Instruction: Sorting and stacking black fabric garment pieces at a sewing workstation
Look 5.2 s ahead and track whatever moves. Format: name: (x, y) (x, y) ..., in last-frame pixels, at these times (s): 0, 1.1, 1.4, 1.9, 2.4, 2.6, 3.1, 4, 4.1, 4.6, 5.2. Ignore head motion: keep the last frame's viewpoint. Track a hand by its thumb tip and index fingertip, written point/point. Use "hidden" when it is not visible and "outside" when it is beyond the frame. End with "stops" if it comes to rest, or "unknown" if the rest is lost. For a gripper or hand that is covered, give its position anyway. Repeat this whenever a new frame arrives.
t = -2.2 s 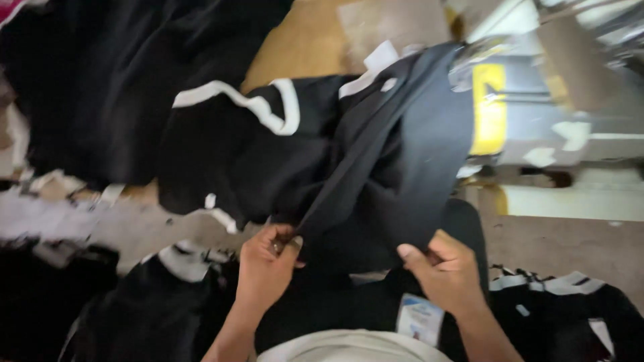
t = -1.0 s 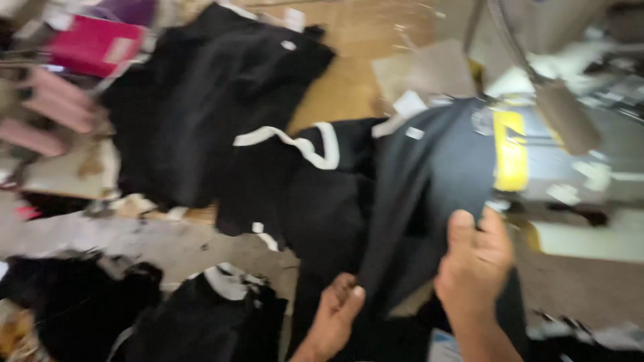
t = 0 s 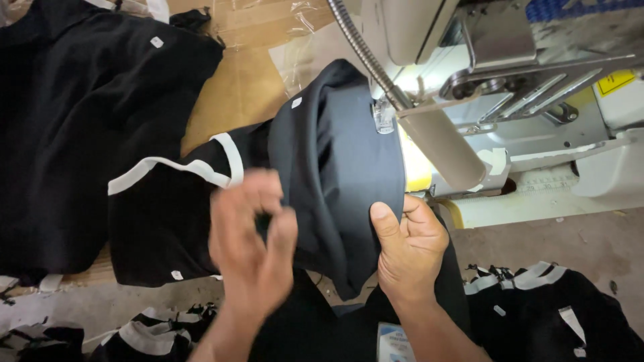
black top with white trim: (287, 191) (274, 222) (280, 204) (297, 195) (300, 191) (297, 192) (285, 213) (292, 193) (305, 187) (316, 191) (308, 187)
left hand: (283, 206)/(277, 200) (186, 341)/(169, 298) (289, 321)/(286, 302) (336, 200)/(300, 159) (313, 214)/(306, 201) (293, 218)/(298, 199) (198, 271)/(213, 241) (300, 249)/(278, 217) (313, 225)/(296, 190) (312, 179)/(303, 145) (297, 127)/(295, 117)
right hand: (377, 208)/(381, 202) (377, 211)/(377, 198) (385, 209)/(374, 202) (379, 211)/(376, 198) (382, 216)/(374, 206) (357, 221)/(373, 200) (371, 212)/(374, 200) (372, 211)/(371, 199) (374, 211)/(370, 202) (373, 220)/(371, 218) (370, 226)/(372, 206)

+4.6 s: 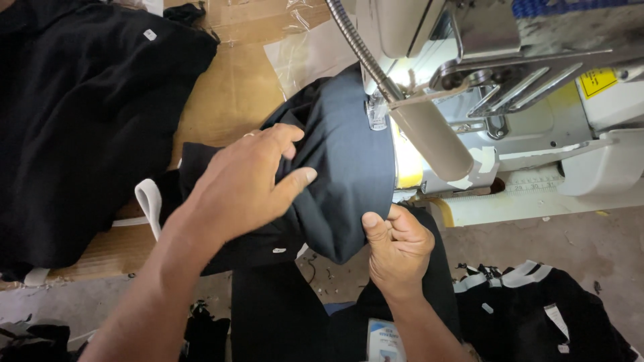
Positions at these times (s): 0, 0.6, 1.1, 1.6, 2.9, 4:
black top with white trim: (312, 186) (304, 181) (295, 173) (305, 197) (295, 196) outside
left hand: (308, 174)/(299, 140) (294, 121)/(292, 111) (352, 162)/(358, 159) (348, 124)/(353, 130) (351, 116)/(350, 120) outside
right hand: (368, 215)/(366, 214) (365, 221)/(366, 202) (376, 201)/(381, 205) (385, 179)/(395, 214) (501, 200)/(501, 197) outside

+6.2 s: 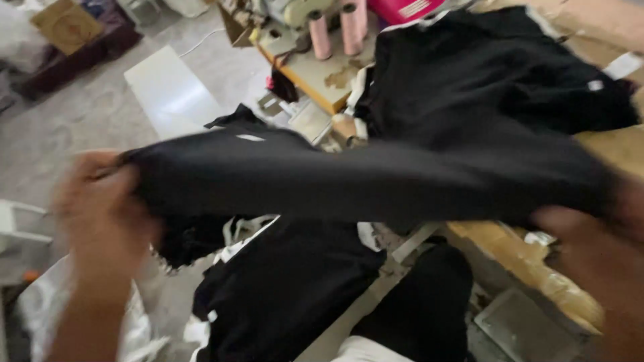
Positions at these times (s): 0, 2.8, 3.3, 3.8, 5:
black top with white trim: (342, 183) hidden (338, 224) stops
black top with white trim: (483, 80) hidden hidden (598, 274) (553, 205)
left hand: (143, 196)/(129, 171) (566, 214)/(579, 219) unknown

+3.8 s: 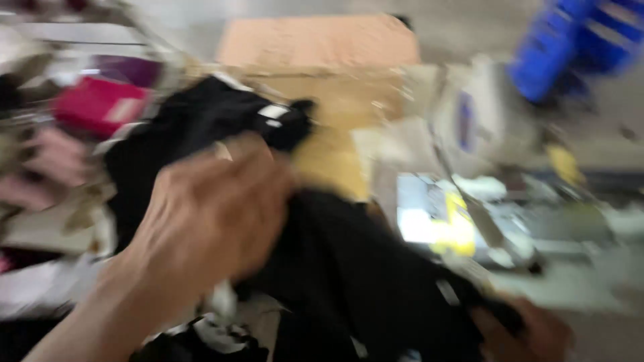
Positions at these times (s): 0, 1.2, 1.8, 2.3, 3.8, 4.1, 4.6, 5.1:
black top with white trim: (352, 277) (341, 234) (342, 237) (378, 257) (374, 251) (369, 244) (368, 251) (367, 258)
left hand: (279, 191)/(277, 207) (429, 281)/(424, 286) (429, 277)/(431, 271) (393, 245)/(399, 248) (411, 197)/(400, 203) (430, 184)/(425, 178) (424, 174)/(426, 176) (434, 171)/(428, 164)

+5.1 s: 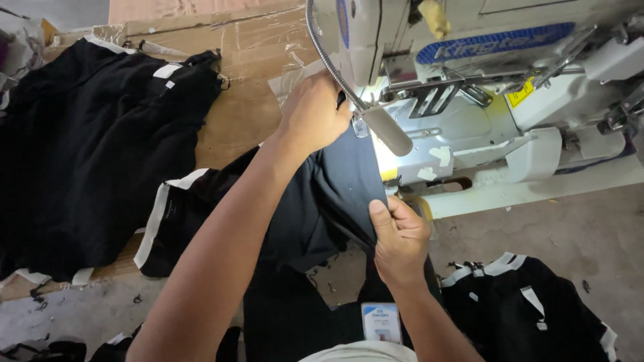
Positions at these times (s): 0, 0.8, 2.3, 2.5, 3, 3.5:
black top with white trim: (297, 201) (291, 200) (289, 201) (289, 203) (280, 202) (275, 199)
left hand: (351, 95)/(344, 90) (225, 201)/(197, 192) (227, 285)/(226, 288) (219, 302)/(225, 312) (302, 294)/(308, 290) (326, 299)/(321, 287)
right hand: (374, 204)/(370, 219) (345, 230)/(347, 228) (367, 266)/(371, 273) (361, 271)/(365, 276) (372, 203)/(361, 204) (361, 198)/(353, 195)

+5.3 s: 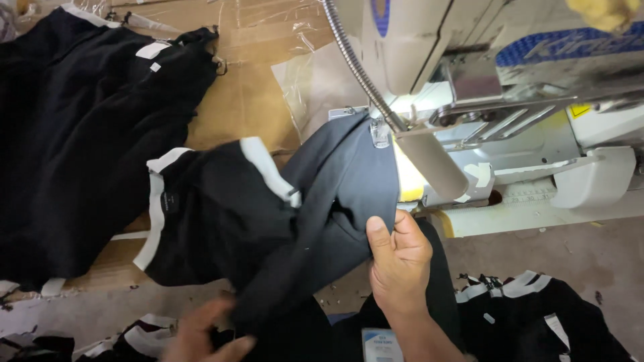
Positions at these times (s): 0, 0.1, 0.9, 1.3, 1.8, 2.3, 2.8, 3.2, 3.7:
black top with white trim: (282, 216) (281, 218) (311, 205) (304, 199) (290, 197) (290, 212) (299, 201) (306, 198) (299, 191)
left hand: (247, 337)/(241, 300) (268, 328)/(252, 296) (316, 175)/(295, 164) (273, 127)/(274, 128) (205, 194)/(220, 170) (280, 302)/(260, 313) (318, 213)/(302, 181) (315, 205)/(293, 176) (298, 177)/(286, 171)
right hand: (373, 221)/(368, 210) (377, 220)/(369, 210) (371, 221)/(372, 209) (370, 218)/(374, 208) (374, 217)/(375, 210) (375, 218)/(375, 215) (372, 218)/(374, 211) (379, 226)/(375, 216) (371, 231)/(371, 241)

